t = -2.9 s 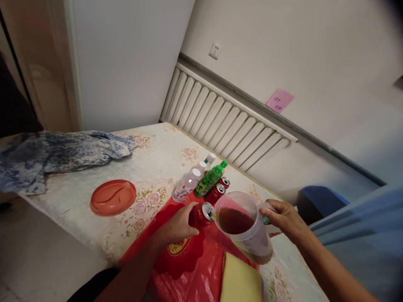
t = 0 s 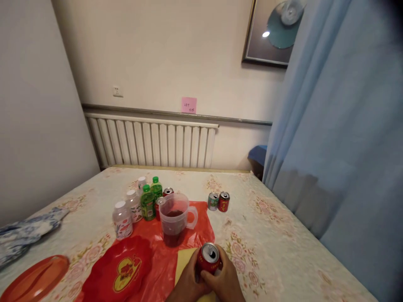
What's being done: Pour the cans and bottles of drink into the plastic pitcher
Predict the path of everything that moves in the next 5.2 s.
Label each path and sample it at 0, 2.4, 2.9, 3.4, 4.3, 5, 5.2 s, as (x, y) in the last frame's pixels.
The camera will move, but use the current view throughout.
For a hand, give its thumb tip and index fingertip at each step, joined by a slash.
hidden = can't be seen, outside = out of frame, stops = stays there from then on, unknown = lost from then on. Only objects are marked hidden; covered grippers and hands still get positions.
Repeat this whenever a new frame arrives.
red drink can: (208, 261) (234, 203) (236, 206) stops
right hand: (206, 273)/(209, 247) (233, 209)/(236, 203) (239, 209)/(241, 206) (211, 242)/(210, 243) (198, 203)/(200, 204) (163, 199)/(162, 200) (158, 204)/(162, 202)

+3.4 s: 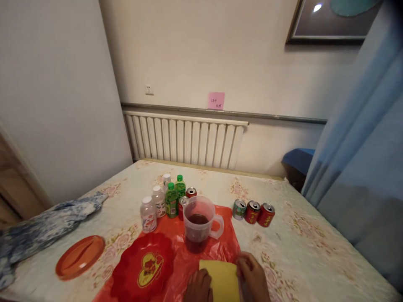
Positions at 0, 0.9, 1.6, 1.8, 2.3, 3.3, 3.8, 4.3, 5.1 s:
clear plastic pitcher: (199, 225) (199, 225) (199, 225) (199, 225) (199, 225) (199, 225) (199, 225) (193, 224) (182, 222)
red drink can: (183, 207) (183, 207) (183, 207) (183, 207) (181, 207) (156, 233) stops
left hand: (204, 290)/(212, 281) (172, 236)/(175, 237) (161, 233)/(162, 232) (161, 232)/(163, 231) (161, 231)/(163, 227) (154, 248)/(157, 223) (152, 245)/(154, 220) (149, 245)/(152, 221) (148, 248)/(152, 222)
right hand: (239, 259)/(237, 259) (225, 211)/(227, 212) (186, 199)/(185, 200) (181, 202)/(185, 201) (185, 197)/(183, 201) (149, 221)/(150, 227) (208, 203)/(216, 201) unknown

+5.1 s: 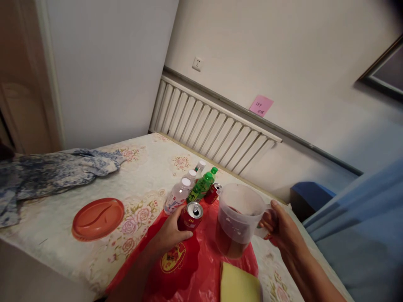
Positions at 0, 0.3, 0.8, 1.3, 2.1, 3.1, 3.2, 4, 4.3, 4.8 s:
clear plastic pitcher: (238, 220) (236, 228) (228, 233) (231, 232) stops
right hand: (270, 200)/(275, 224) (264, 203)/(273, 226) (251, 203)/(263, 223) (248, 203)/(259, 220) (245, 203)/(258, 217) stops

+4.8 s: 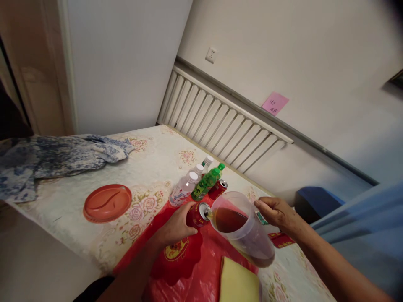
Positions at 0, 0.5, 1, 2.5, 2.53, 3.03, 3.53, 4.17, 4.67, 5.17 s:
clear plastic pitcher: (241, 227) (241, 228) (241, 228) (241, 228) (241, 228) (240, 228) (241, 219) (240, 216) (241, 212) (241, 212)
red drink can: (198, 216) (198, 215) (198, 215) (199, 217) (199, 217) (199, 216) (198, 213) (200, 214) (203, 219) (235, 259)
left hand: (193, 230)/(200, 204) (193, 230)/(200, 204) (193, 230)/(200, 205) (193, 231)/(201, 206) (193, 231)/(200, 207) (193, 231)/(200, 207) (194, 228)/(199, 205) (197, 229)/(202, 205) (200, 236)/(207, 209) (232, 275)/(231, 241)
right hand: (253, 201)/(268, 214) (253, 201)/(267, 215) (252, 202)/(266, 215) (252, 202)/(267, 215) (252, 203)/(267, 215) (252, 203)/(265, 217) (267, 199)/(271, 216) (264, 216)/(265, 227) (240, 243)/(246, 229) (235, 279)/(240, 245)

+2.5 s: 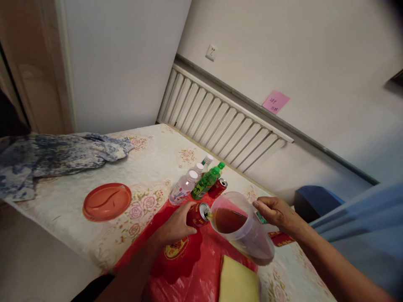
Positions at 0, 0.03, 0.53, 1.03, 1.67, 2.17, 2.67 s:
clear plastic pitcher: (241, 227) (241, 227) (240, 227) (241, 218) (240, 215) (241, 211) (241, 211)
red drink can: (198, 216) (198, 216) (199, 215) (198, 212) (200, 213) (203, 218) (234, 258)
left hand: (193, 230)/(200, 205) (193, 230)/(200, 206) (193, 230)/(200, 206) (193, 227)/(199, 204) (196, 228)/(202, 204) (199, 235)/(206, 208) (231, 274)/(231, 240)
right hand: (252, 202)/(267, 214) (252, 202)/(267, 214) (252, 203)/(265, 216) (267, 198)/(270, 216) (263, 215)/(265, 226) (240, 242)/(246, 228) (235, 278)/(239, 244)

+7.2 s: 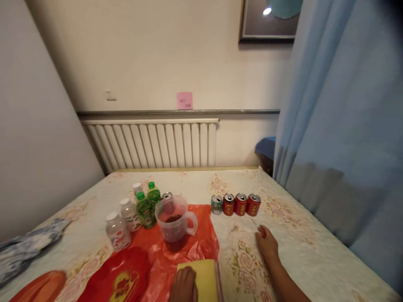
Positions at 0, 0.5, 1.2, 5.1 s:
left hand: (188, 282)/(195, 275) (188, 289)/(196, 280) (186, 290)/(193, 275) outside
right hand: (258, 232)/(259, 226) (244, 267)/(242, 265) (242, 273)/(237, 276) (239, 277)/(239, 274)

